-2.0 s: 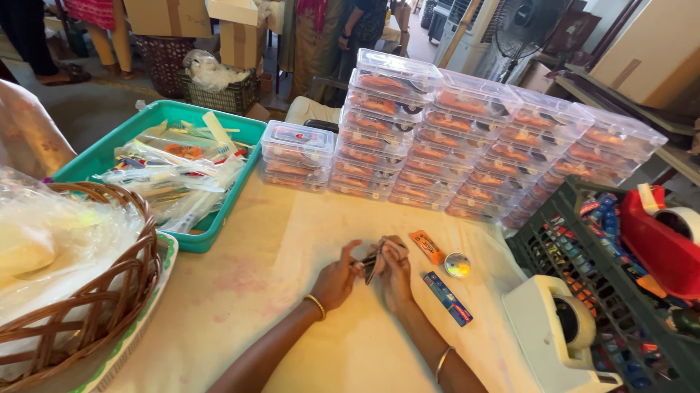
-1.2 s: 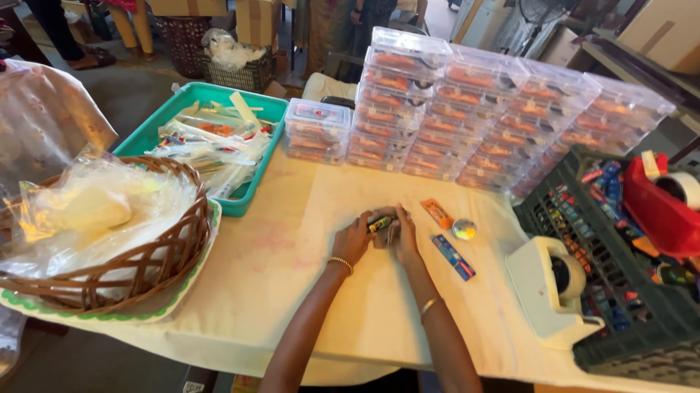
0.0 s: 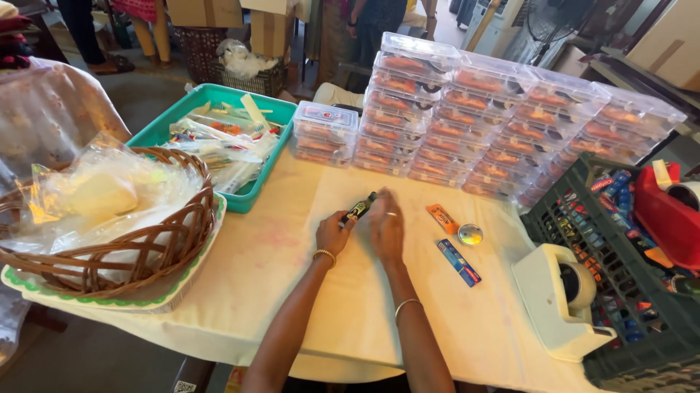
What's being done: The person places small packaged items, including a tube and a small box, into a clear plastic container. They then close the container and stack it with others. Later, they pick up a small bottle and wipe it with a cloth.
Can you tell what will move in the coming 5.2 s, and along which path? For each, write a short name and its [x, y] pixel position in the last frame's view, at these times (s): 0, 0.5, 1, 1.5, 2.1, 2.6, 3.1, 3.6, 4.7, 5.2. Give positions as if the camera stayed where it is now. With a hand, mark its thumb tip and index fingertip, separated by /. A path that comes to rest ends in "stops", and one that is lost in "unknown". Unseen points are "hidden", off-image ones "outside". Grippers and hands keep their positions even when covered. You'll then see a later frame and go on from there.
small dark green bottle: [358, 210] [360, 221] [379, 217] [344, 203] [351, 207] [364, 213] [366, 221] [376, 230] [375, 232] [364, 226]
small brownish cloth: [380, 211] [376, 212] [374, 223] [378, 220] [382, 216] [362, 215] [368, 217] [394, 221] [386, 220] [379, 209]
left hand: [354, 220]/[349, 216] [359, 221]/[362, 217] [358, 236]/[357, 222] [350, 228]/[344, 220] [349, 224]/[345, 214] [352, 237]/[349, 213] [347, 224]/[361, 242] [371, 243]/[361, 234] [366, 237]/[364, 246] [366, 246]/[357, 216]
right hand: [377, 214]/[392, 194] [367, 208]/[390, 193] [379, 211]/[377, 209] [336, 220]/[354, 203] [398, 214]/[388, 209] [354, 217]/[359, 211] [383, 211]/[360, 214] [397, 217]/[384, 221] [399, 209]/[379, 217] [367, 210]/[374, 211]

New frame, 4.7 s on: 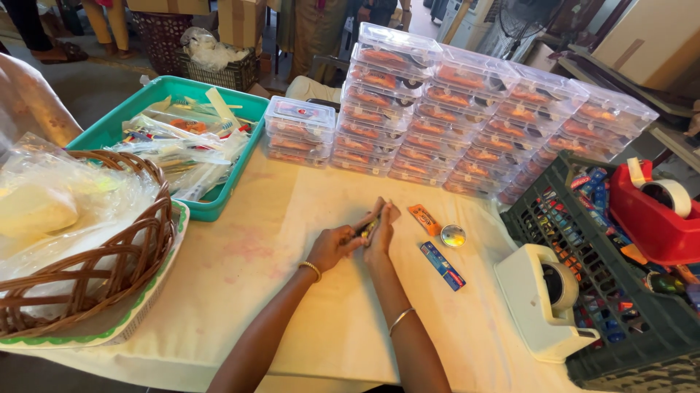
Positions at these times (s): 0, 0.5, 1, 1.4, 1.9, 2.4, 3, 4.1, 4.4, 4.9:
small dark green bottle: [367, 228] [357, 223] [346, 217] [348, 218] [351, 219] [356, 230] [335, 219] [356, 225] [362, 228] [356, 232]
small brownish cloth: [378, 216] [372, 206] [349, 217] [359, 220] [359, 219] [380, 213] [341, 234] [380, 226] [382, 222] [372, 213]
left hand: [360, 235]/[357, 243] [362, 243]/[351, 213] [342, 220]/[349, 201] [345, 223]/[348, 203] [349, 227]/[348, 208] [345, 224]/[341, 210] [334, 219]/[337, 212] [339, 224]/[342, 216] [345, 227]/[340, 235] [357, 247]/[348, 225]
right hand: [391, 205]/[371, 213] [360, 207]/[366, 207] [340, 224]/[351, 212] [350, 223]/[366, 216] [361, 208]/[353, 222] [394, 205]/[380, 222] [343, 221]/[344, 223] [397, 209]/[367, 226] [395, 211]/[380, 213] [367, 212]/[359, 218]

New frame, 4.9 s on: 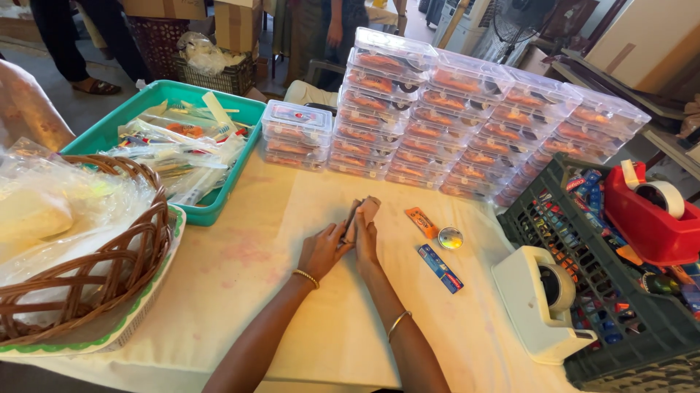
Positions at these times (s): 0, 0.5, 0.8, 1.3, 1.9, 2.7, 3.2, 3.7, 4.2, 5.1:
small dark green bottle: [351, 230] [363, 242] [358, 240] [354, 225] [337, 234] [335, 226] [336, 234] [324, 224] [304, 207] [341, 228]
small brownish cloth: [367, 212] [373, 230] [375, 226] [371, 225] [349, 253] [372, 251] [353, 263] [343, 230] [328, 250] [354, 235]
left hand: [352, 244]/[344, 223] [358, 257]/[356, 236] [353, 255]/[351, 236] [334, 218]/[336, 225] [325, 215]/[332, 211] [336, 219]/[329, 236] [330, 219]/[331, 220] [314, 208]/[314, 217] [306, 207]/[310, 202] [357, 259]/[342, 240]
right hand: [362, 211]/[354, 217] [390, 213]/[383, 217] [383, 212]/[370, 218] [384, 207]/[371, 215] [346, 223]/[349, 250] [339, 233]/[343, 225] [328, 247]/[336, 253] [332, 223]/[349, 221] [329, 242]/[327, 232] [353, 224]/[353, 233]

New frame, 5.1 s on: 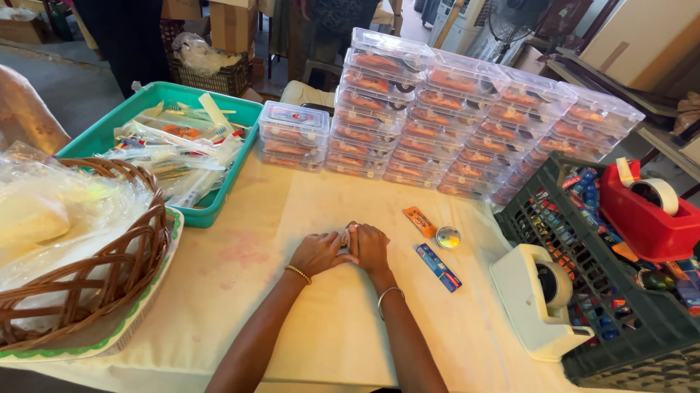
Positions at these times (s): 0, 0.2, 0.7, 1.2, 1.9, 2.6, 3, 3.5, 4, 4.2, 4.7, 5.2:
small dark green bottle: [340, 230] [348, 234] [346, 232] [344, 232] [333, 232] [340, 227] [326, 232] [328, 229] [329, 225] [336, 208] [326, 211] [323, 214]
small brownish cloth: [352, 236] [358, 242] [359, 238] [363, 234] [349, 230] [355, 223] [350, 226] [341, 222] [340, 231] [347, 225] [339, 228] [358, 212]
left hand: [355, 260]/[341, 241] [357, 246]/[348, 230] [347, 237]/[344, 225] [346, 238]/[347, 225] [332, 240]/[330, 224] [333, 230]/[329, 223] [323, 217]/[326, 225] [305, 214]/[316, 225] [319, 211]/[324, 214] [326, 222]/[328, 215] [330, 225]/[328, 218] [323, 219]/[327, 219]
right hand: [351, 225]/[351, 234] [362, 215]/[360, 219] [366, 213]/[364, 218] [367, 214]/[370, 223] [348, 220]/[353, 215] [359, 224]/[356, 215] [334, 230]/[332, 220] [323, 232]/[319, 214] [347, 214]/[341, 227] [355, 214]/[349, 217] [338, 221]/[339, 222] [363, 213]/[368, 204]

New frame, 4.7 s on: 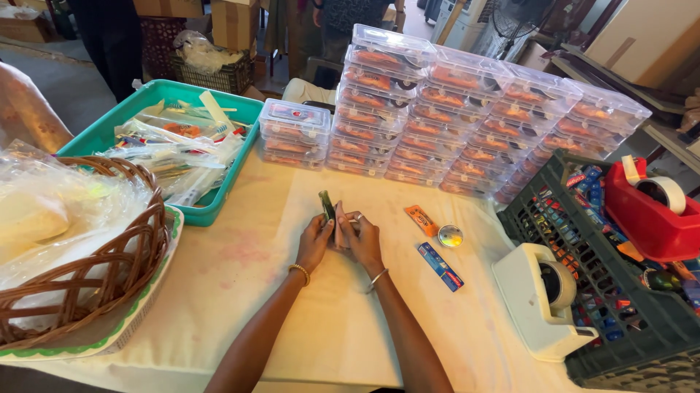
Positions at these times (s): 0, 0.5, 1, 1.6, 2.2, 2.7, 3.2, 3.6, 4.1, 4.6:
small dark green bottle: [328, 209] [326, 212] [331, 220] [339, 231] [330, 219] [294, 206] [311, 206] [293, 217] stops
small brownish cloth: [341, 226] [360, 209] [354, 227] [347, 247] [348, 233] [423, 204] [368, 215] [351, 223] [372, 207] [348, 212]
orange sachet: [421, 221] [421, 221] [421, 221] [421, 221] [421, 221] [391, 221] [363, 222] [340, 223] stops
left hand: [332, 222]/[331, 216] [326, 216]/[329, 216] [348, 237]/[341, 239] [341, 233]/[342, 226] [319, 212]/[318, 206] [290, 207]/[281, 208] [316, 220]/[315, 209] [339, 228]/[336, 216] [331, 223]/[338, 222] [331, 215]/[343, 222]
right hand: [341, 218]/[342, 220] [366, 210]/[371, 201] [352, 223]/[354, 233] [350, 218]/[350, 238] [354, 211]/[352, 228] [427, 202]/[433, 194] [379, 229]/[378, 219] [359, 234]/[359, 221] [374, 217]/[379, 208] [342, 233]/[337, 214]

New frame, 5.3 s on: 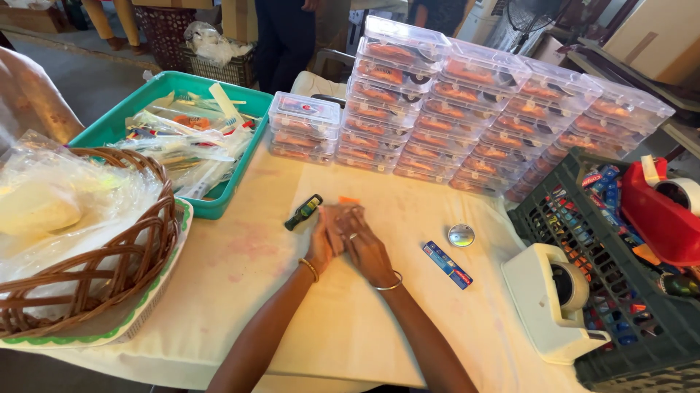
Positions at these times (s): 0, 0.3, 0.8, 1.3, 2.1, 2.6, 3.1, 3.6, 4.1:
small brownish cloth: [343, 217] [353, 217] [350, 213] [350, 209] [365, 227] [349, 213] [370, 205] [348, 212] [332, 217]
orange sachet: [347, 212] [346, 228] [342, 236] [339, 230] [353, 246] [355, 236] [357, 225] [352, 221] [347, 217]
left hand: [321, 208]/[343, 205] [325, 208]/[353, 211] [324, 209]/[348, 215] [312, 208]/[346, 209] [356, 244]/[365, 226] [342, 226]/[346, 211] [348, 225]/[351, 207] [348, 228]/[353, 208] [317, 213]/[348, 211]
right hand: [346, 233]/[343, 212] [366, 222]/[365, 205] [347, 224]/[344, 205] [350, 226]/[351, 204] [371, 219]/[367, 216] [343, 235]/[348, 205] [367, 218]/[373, 194] [350, 230]/[359, 201] [330, 242]/[331, 215]

